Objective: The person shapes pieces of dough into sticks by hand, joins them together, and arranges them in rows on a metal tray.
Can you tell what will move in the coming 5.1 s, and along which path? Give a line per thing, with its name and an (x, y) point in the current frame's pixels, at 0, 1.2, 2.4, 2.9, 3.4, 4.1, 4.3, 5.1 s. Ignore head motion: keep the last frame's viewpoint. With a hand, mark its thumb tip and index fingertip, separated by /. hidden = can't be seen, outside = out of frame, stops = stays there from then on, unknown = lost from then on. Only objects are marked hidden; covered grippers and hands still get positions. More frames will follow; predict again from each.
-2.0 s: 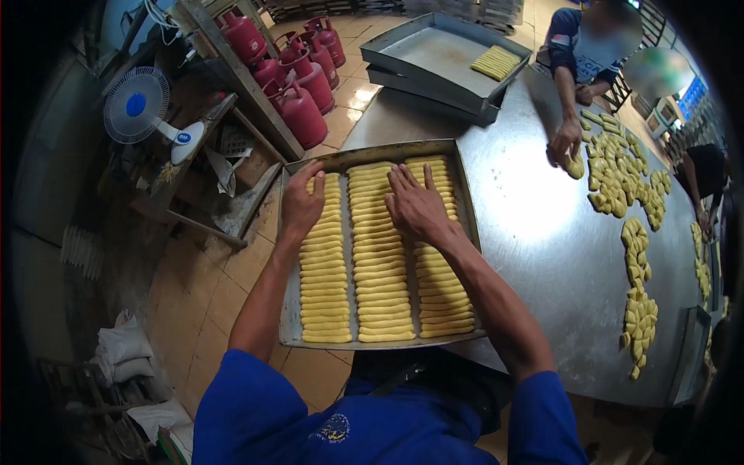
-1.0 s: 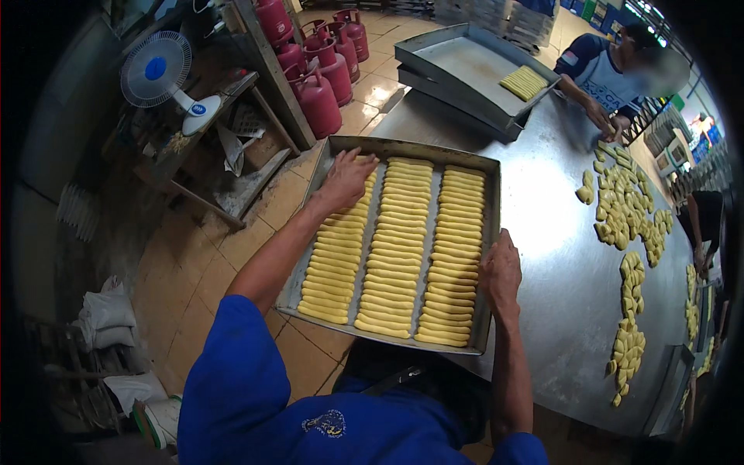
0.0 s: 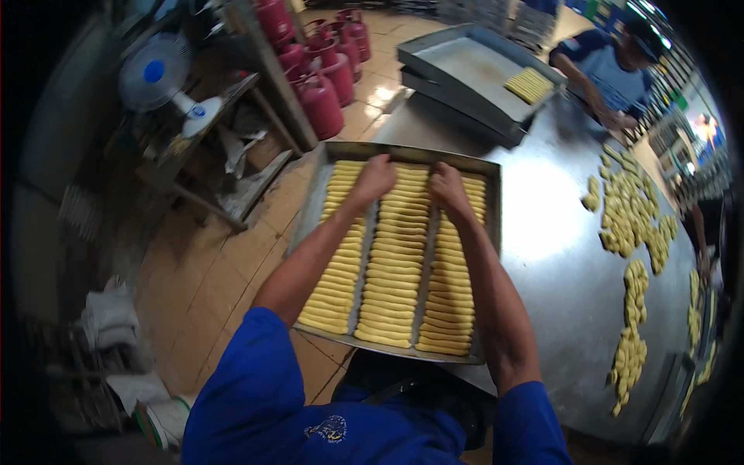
metal tray filled with dough sticks: (398, 251) (391, 253) (338, 221) (406, 222) stops
yellow dough piece: hidden hidden (617, 356) (614, 372) (590, 387) (554, 384) (554, 369) (557, 379)
left hand: (383, 168)/(382, 158) (291, 239)/(289, 228) (303, 167)/(289, 151) (527, 246)/(529, 243) (571, 369)/(568, 367) (544, 372)/(541, 361) (535, 354)/(534, 334) (538, 361)/(530, 333)
right hand: (427, 177)/(425, 168) (489, 314)/(500, 295) (528, 354)/(537, 343) (608, 371)/(603, 379) (568, 381)/(577, 374) (544, 373)/(545, 372) (544, 367)/(554, 373) (545, 366)/(555, 369)

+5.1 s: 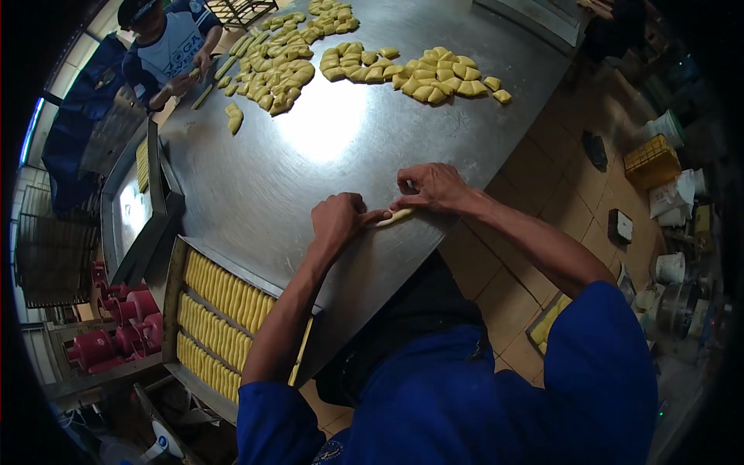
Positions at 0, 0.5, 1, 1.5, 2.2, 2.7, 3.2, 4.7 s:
yellow dough piece: hidden hidden hidden hidden (435, 132) (371, 192) (384, 177) (384, 176)
left hand: (389, 215)/(358, 218) (385, 210)/(357, 215) (382, 209)/(355, 215) (371, 198)/(347, 216) (356, 179)/(347, 177) (365, 184)/(374, 185) (376, 178)/(376, 180) (377, 176)/(349, 183)
right hand: (395, 209)/(410, 189) (394, 205)/(407, 190) (394, 204)/(412, 191) (431, 129)/(435, 135) (442, 137)/(450, 131) (375, 190)/(377, 182) (385, 179)/(386, 172) (386, 168)/(404, 155)

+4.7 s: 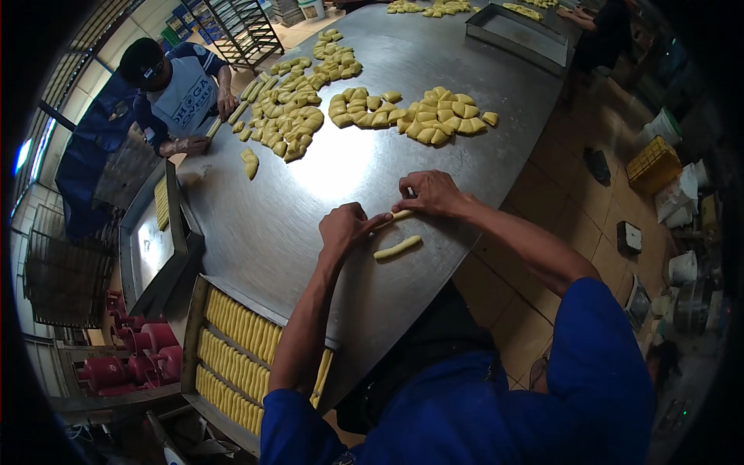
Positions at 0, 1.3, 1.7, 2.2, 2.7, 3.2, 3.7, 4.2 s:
yellow dough piece: (393, 217) (387, 212) (387, 212) (388, 212) (395, 238) (408, 234) (395, 239) (395, 239)
yellow dough piece: hidden hidden hidden hidden hidden (465, 128) (474, 123) (405, 224)
left hand: (386, 218)/(360, 225) (392, 244)/(359, 248) (391, 247)/(361, 251) (370, 227)/(368, 205) (377, 251)/(380, 238) (406, 253)/(399, 231) (387, 235)/(377, 220) (397, 216)/(399, 209)
right hand: (394, 210)/(410, 196) (400, 237)/(426, 225) (400, 241)/(420, 224) (408, 206)/(408, 200) (420, 229)/(414, 226) (435, 220)/(425, 207) (475, 122)/(477, 130) (427, 209)/(428, 202)

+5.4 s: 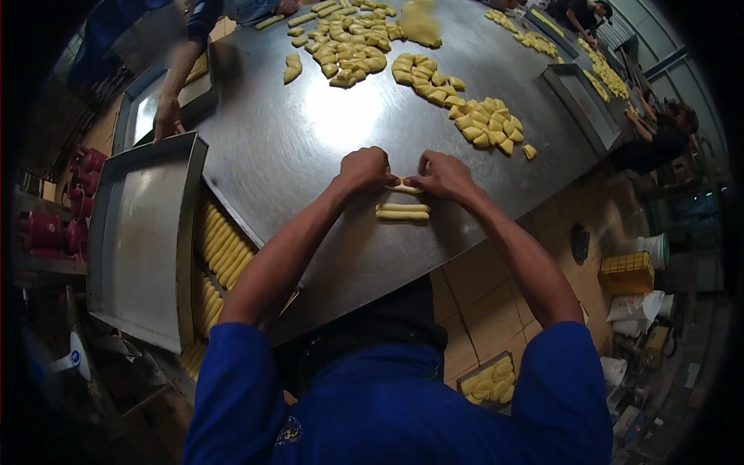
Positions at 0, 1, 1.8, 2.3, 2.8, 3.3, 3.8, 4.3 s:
yellow dough piece: (403, 186) (418, 179) (417, 176) (413, 171) (411, 170) (411, 173) (407, 198) (408, 196)
left hand: (397, 183)/(380, 176) (406, 182)/(369, 175) (404, 173)/(370, 168) (399, 169)/(367, 165) (393, 165)/(366, 162) (384, 174)/(390, 160) (386, 210)/(387, 195) (392, 219)/(395, 196)
right hand: (407, 181)/(424, 173) (412, 181)/(433, 175) (413, 169)/(434, 171) (408, 167)/(430, 167) (411, 168)/(432, 166) (431, 177)/(429, 173) (428, 205)/(424, 195) (412, 205)/(414, 198)

